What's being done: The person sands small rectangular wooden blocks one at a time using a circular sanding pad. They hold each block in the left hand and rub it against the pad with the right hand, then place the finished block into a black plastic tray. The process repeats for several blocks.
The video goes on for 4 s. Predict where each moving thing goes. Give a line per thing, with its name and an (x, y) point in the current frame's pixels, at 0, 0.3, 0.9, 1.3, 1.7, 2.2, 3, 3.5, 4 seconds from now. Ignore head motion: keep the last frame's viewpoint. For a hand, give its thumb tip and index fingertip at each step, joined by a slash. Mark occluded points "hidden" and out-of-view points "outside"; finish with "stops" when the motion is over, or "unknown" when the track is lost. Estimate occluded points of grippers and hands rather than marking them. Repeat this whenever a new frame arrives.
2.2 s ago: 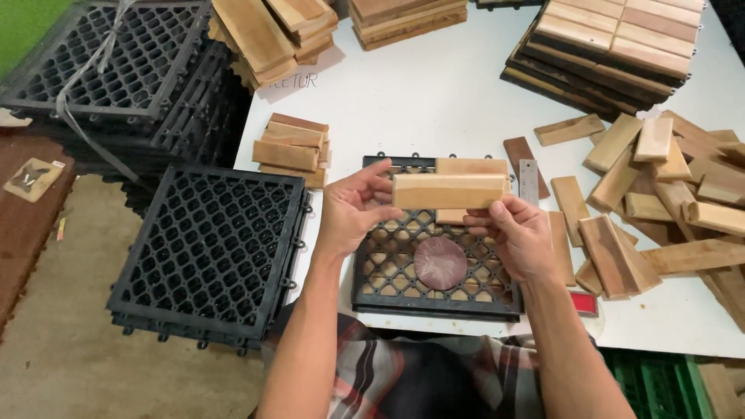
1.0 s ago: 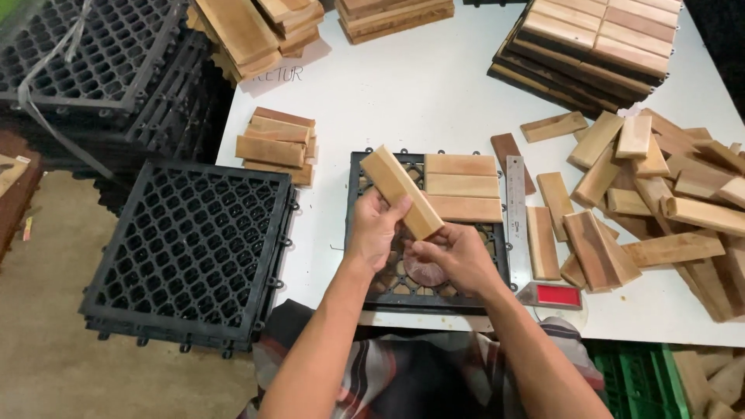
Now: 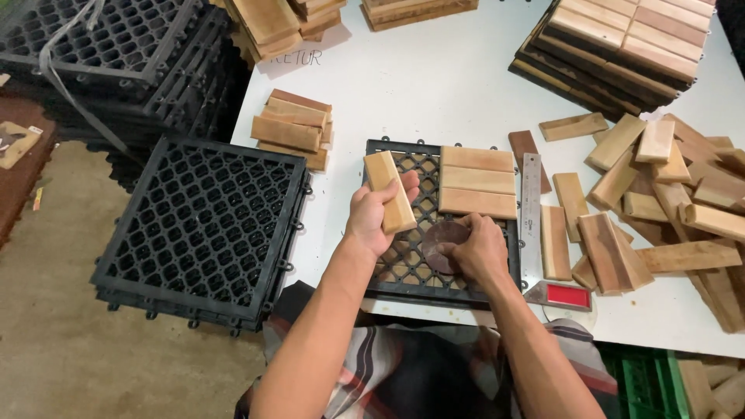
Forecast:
light wooden block: (390, 191) (386, 198) (392, 191) (383, 183) (378, 184) (375, 192) (393, 178) (371, 181) (397, 193)
round maroon sanding pad: (445, 247) (440, 229) (443, 228) (436, 231) (405, 249) (418, 236) (421, 229) (423, 225) (444, 228)
left hand: (399, 182)/(396, 178) (383, 185)/(384, 186) (390, 179)/(388, 174) (380, 170)/(377, 163) (373, 170)/(373, 167) (368, 181)/(370, 181) (388, 170)/(390, 159) (353, 162)/(370, 170) (394, 173)/(400, 187)
right hand: (439, 252)/(459, 231) (442, 229)/(444, 203) (434, 235)/(434, 202) (439, 239)/(442, 206) (403, 254)/(398, 227) (424, 241)/(423, 211) (403, 248)/(396, 245) (429, 239)/(430, 203) (436, 219)/(440, 186)

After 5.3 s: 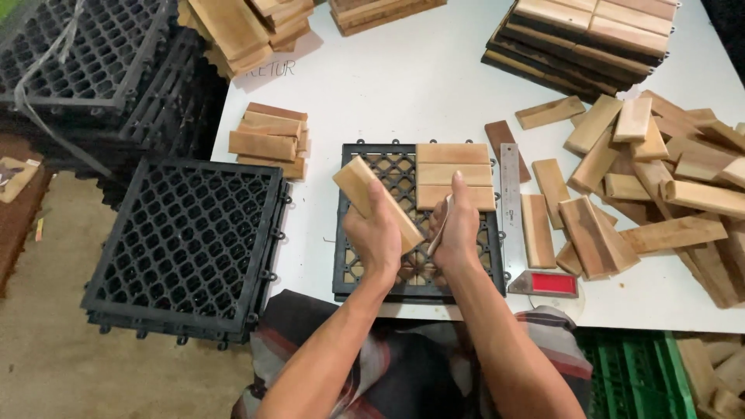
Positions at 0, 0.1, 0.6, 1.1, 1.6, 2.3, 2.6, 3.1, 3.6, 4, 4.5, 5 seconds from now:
light wooden block: (378, 205) (379, 202) (378, 204) (384, 204) (383, 201) (369, 207) (371, 204) (372, 199) (382, 184) (398, 210) (412, 240) (405, 262)
round maroon sanding pad: (440, 226) (422, 240) (461, 226) (454, 240) (435, 252) (433, 256) (422, 271) (428, 266) (453, 245) (471, 235) (436, 236) (462, 223)
left hand: (371, 183)/(386, 204) (383, 182)/(395, 202) (366, 180)/(386, 204) (379, 180)/(392, 205) (386, 179)/(395, 200) (350, 185)/(368, 202) (358, 178)/(369, 196) (362, 174)/(374, 187) (387, 190)/(385, 189) (383, 228)/(376, 223) (419, 192)/(425, 216) (425, 219)/(410, 255)
right hand: (458, 171)/(452, 217) (425, 181)/(422, 207) (479, 173)/(471, 212) (445, 184)/(446, 224) (426, 185)/(432, 230) (419, 197)/(405, 217) (398, 228)/(396, 232) (399, 225)/(396, 237) (429, 198)/(428, 209) (444, 194)/(444, 203) (461, 195)/(433, 218) (457, 166)/(450, 200)

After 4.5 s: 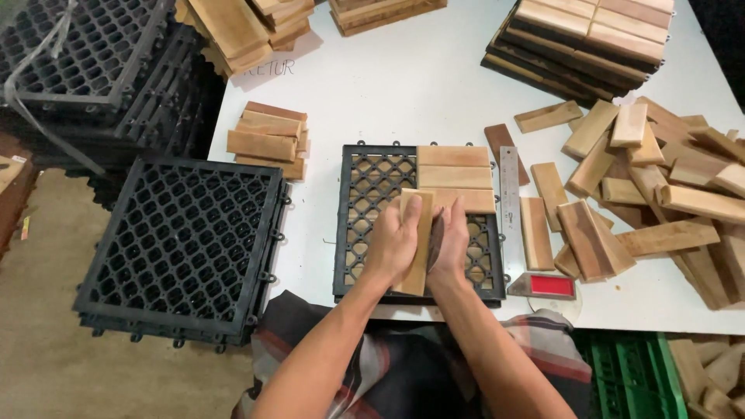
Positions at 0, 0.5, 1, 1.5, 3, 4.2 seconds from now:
light wooden block: (413, 241) (407, 264) (391, 241) (397, 233) (392, 230) (392, 239)
round maroon sanding pad: (436, 237) (463, 224) (450, 225) (453, 193) (431, 206) (418, 208)
left hand: (420, 193)/(426, 217) (427, 220)/(412, 257) (404, 203)/(402, 225) (415, 201)/(406, 214) (410, 201)/(410, 204) (404, 201)/(403, 206)
right hand: (462, 195)/(434, 219) (457, 167)/(450, 201) (462, 175)/(434, 198) (453, 197)/(455, 159) (437, 203)/(417, 189) (421, 217)/(420, 187)

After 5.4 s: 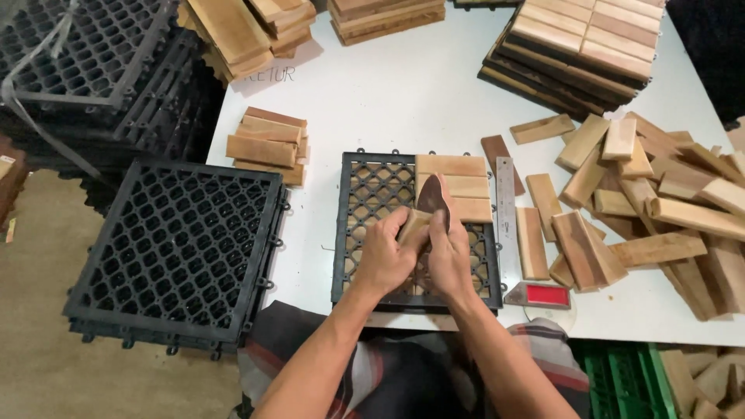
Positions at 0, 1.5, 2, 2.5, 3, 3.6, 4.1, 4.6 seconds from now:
light wooden block: (405, 247) (382, 251) (395, 245) (391, 246) (393, 245) (398, 248) (392, 245) (403, 259)
round maroon sanding pad: (433, 201) (420, 225) (434, 227) (426, 226) (442, 219) (435, 220) (410, 238) (421, 240)
left hand: (432, 226)/(421, 235) (406, 216)/(403, 231) (410, 215)/(405, 229) (412, 219)/(408, 227) (408, 217)/(408, 224) (409, 218)/(407, 226) (396, 215)/(394, 221) (416, 232)/(405, 241)
right hand: (436, 217)/(436, 184) (423, 228)/(407, 208) (431, 221)/(418, 212) (434, 227)/(412, 213) (456, 219)/(435, 202) (442, 222)/(428, 208) (415, 255)/(410, 220) (421, 255)/(426, 217)

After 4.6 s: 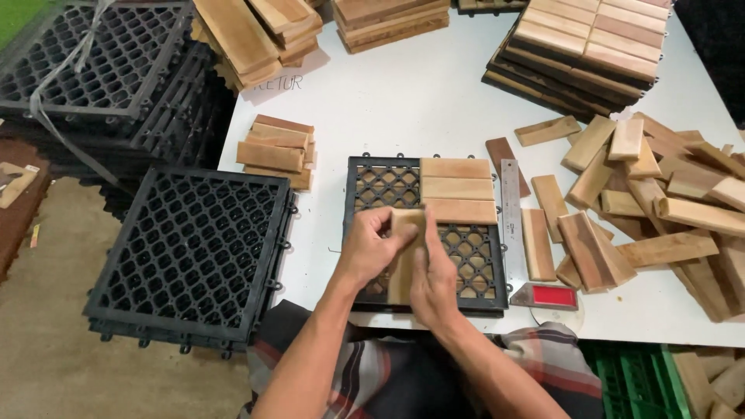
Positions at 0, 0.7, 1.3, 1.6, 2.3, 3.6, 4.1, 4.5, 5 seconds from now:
light wooden block: (405, 256) (396, 250) (390, 240) (396, 256) (399, 258) (415, 222) (433, 205) (437, 209) (469, 237)
round maroon sanding pad: (424, 237) (418, 243) (414, 245) (435, 209) (435, 217) (429, 275) stops
left hand: (418, 229)/(407, 238) (407, 212)/(397, 227) (401, 203)/(393, 217) (414, 223)/(403, 233) (418, 225)/(401, 239) (399, 196)/(402, 167) (397, 225)/(389, 176) (397, 233)/(390, 183) (435, 253)/(427, 214)
right hand: (423, 252)/(428, 215) (418, 256)/(421, 215) (418, 256)/(417, 217) (444, 213)/(426, 190) (443, 219)/(423, 204) (411, 256)/(422, 213) (465, 229)/(484, 177) (474, 234)/(489, 182) (496, 264)/(504, 231)

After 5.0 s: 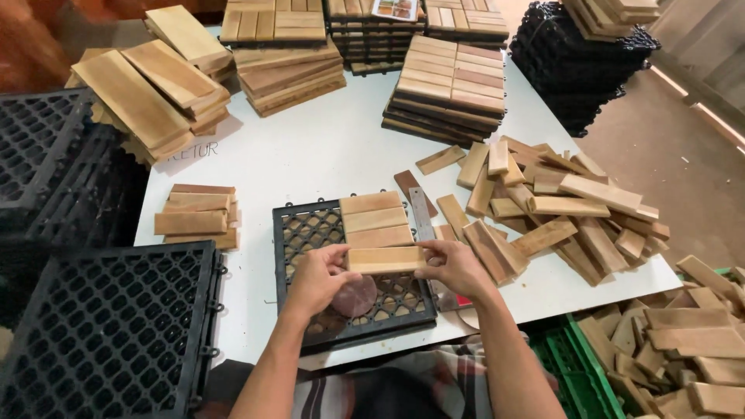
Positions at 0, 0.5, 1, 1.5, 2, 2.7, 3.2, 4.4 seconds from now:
light wooden block: (568, 206) (568, 206) (568, 206) (568, 206) (568, 206) (568, 206) (565, 209) (381, 226)
left hand: (363, 281)/(350, 248) (365, 284)/(353, 258) (366, 277)/(344, 266) (357, 285)/(345, 271) (375, 280)/(346, 251) (448, 264)/(417, 229) (528, 254)/(509, 221) (361, 251)/(351, 222)
right hand: (418, 279)/(419, 248) (414, 282)/(417, 251) (406, 277)/(416, 259) (403, 275)/(416, 260) (406, 273)/(416, 258) (464, 246)/(471, 233) (557, 205)/(556, 220) (521, 223)/(561, 240)

